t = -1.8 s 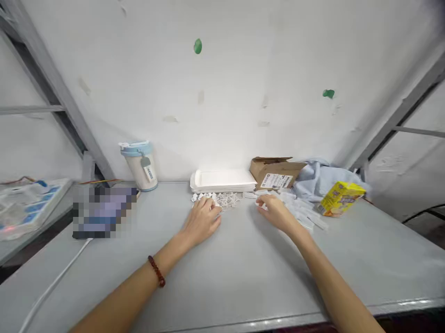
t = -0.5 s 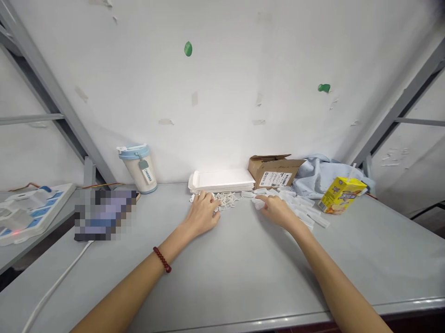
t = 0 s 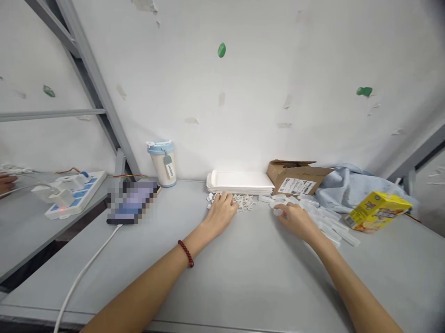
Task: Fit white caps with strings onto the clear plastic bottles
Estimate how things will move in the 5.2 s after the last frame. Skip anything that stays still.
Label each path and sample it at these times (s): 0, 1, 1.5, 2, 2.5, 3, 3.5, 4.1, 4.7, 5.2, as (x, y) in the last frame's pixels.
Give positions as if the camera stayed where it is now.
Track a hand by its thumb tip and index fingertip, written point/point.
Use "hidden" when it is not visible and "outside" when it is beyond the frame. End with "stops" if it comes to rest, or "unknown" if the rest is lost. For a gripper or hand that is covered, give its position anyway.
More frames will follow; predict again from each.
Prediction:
clear plastic bottle: (277, 211) (268, 210) (260, 210) (253, 210) (250, 212) stops
short white string: hidden hidden (235, 200) (243, 203) (245, 203) (252, 204) hidden hidden hidden hidden
left hand: (235, 208)/(236, 212) (233, 199)/(236, 201) (239, 201)/(240, 202) (242, 205)/(244, 205) (243, 206)/(249, 203) (249, 216)/(258, 207) (246, 213)/(253, 209) (249, 221)/(258, 214) (245, 211)/(253, 214) (247, 216)/(253, 213)
right hand: (284, 215)/(275, 209) (264, 212)/(261, 207) (261, 212)/(261, 209) (254, 214)/(256, 213) (249, 216)/(252, 216) (252, 215)/(249, 203) (252, 217)/(251, 211) (253, 216)/(251, 210) (249, 221)/(248, 214) (253, 219)/(249, 211)

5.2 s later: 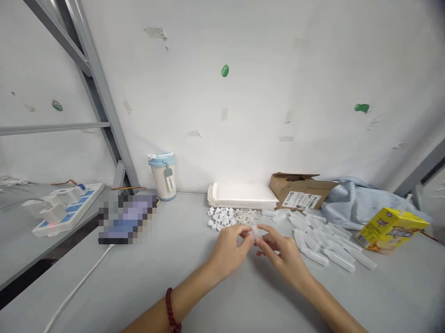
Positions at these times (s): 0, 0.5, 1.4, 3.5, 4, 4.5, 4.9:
clear plastic bottle: (256, 233) (258, 233) (232, 263) stops
left hand: (251, 234)/(258, 231) (259, 249)/(262, 230) (233, 275)/(241, 254) (122, 223)/(121, 224) (115, 235)/(120, 222) (132, 239)/(127, 211) (205, 281)/(208, 266)
right hand: (258, 239)/(253, 228) (261, 234)/(256, 231) (238, 253)/(236, 255) (228, 287)/(228, 254) (229, 288)/(229, 252) (231, 292)/(229, 251) (232, 289)/(230, 247)

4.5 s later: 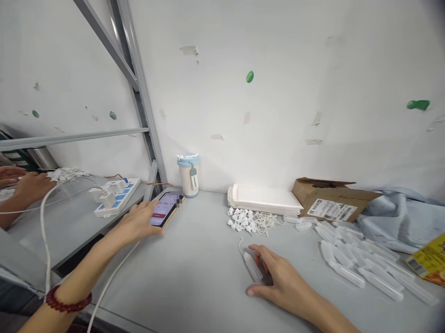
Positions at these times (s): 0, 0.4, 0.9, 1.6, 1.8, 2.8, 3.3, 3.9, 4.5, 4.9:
clear plastic bottle: (252, 266) (253, 267) (251, 260) (265, 252) (263, 254) (249, 261) (249, 260) (250, 260) (253, 261) (253, 262)
short white string: (241, 245) (240, 246) (240, 248) (258, 233) (258, 233) hidden hidden hidden hidden hidden
left hand: (163, 228)/(159, 204) (225, 275)/(228, 263) (239, 267)/(246, 254) (256, 266)/(258, 239) (260, 273)/(260, 238) (248, 272)/(258, 255) (249, 273)/(258, 252) (249, 274)/(256, 244) (254, 276)/(253, 241) (255, 280)/(260, 252)
right hand: (249, 292)/(248, 253) (250, 289)/(249, 249) (253, 271)/(248, 253) (264, 242)/(257, 250) (263, 243)/(259, 256) (260, 267)/(252, 253) (259, 268)/(253, 257) (260, 266)/(254, 256) stops

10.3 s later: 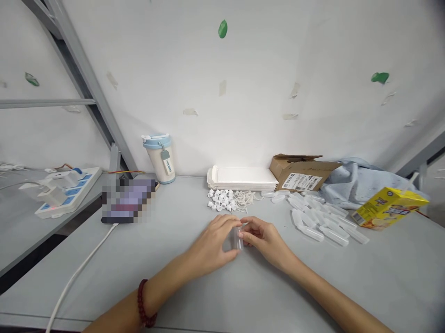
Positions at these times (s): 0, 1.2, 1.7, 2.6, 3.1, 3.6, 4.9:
clear plastic bottle: (237, 239) (228, 237) (231, 237) (232, 237) (239, 239) (220, 225) (221, 233)
left hand: (236, 248)/(246, 229) (232, 250)/(236, 230) (231, 253)/(236, 226) (233, 253)/(236, 225) (240, 254)/(242, 227) (222, 239)/(226, 216) (222, 233)/(225, 221)
right hand: (239, 233)/(238, 225) (236, 248)/(230, 233) (239, 243)/(234, 233) (242, 239)/(237, 229) (250, 235)/(240, 228) (252, 233)/(242, 229) (289, 204)/(284, 203)

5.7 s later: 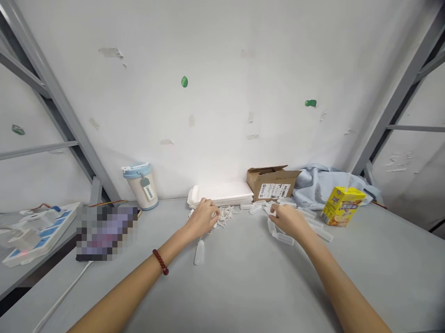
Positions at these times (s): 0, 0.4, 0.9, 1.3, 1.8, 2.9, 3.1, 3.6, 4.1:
clear plastic bottle: (270, 212) (263, 218) (234, 229) (223, 238) (222, 241) stops
short white string: hidden (207, 215) (216, 227) (224, 227) (225, 228) (223, 231) (222, 229) (221, 233) hidden
left hand: (217, 215)/(220, 218) (207, 216)/(209, 216) (216, 228)/(216, 228) (218, 232)/(218, 232) (220, 235)/(222, 239) (217, 238)/(223, 240) (216, 238)/(221, 240) (217, 243)/(224, 235) (223, 256)/(226, 232)
right hand: (273, 215)/(271, 215) (263, 221)/(264, 216) (233, 232)/(233, 227) (225, 242)/(224, 237) (224, 246)/(221, 238) (224, 248)/(218, 240) (223, 247)/(217, 237) (222, 246)/(218, 243) (221, 239)/(222, 249)

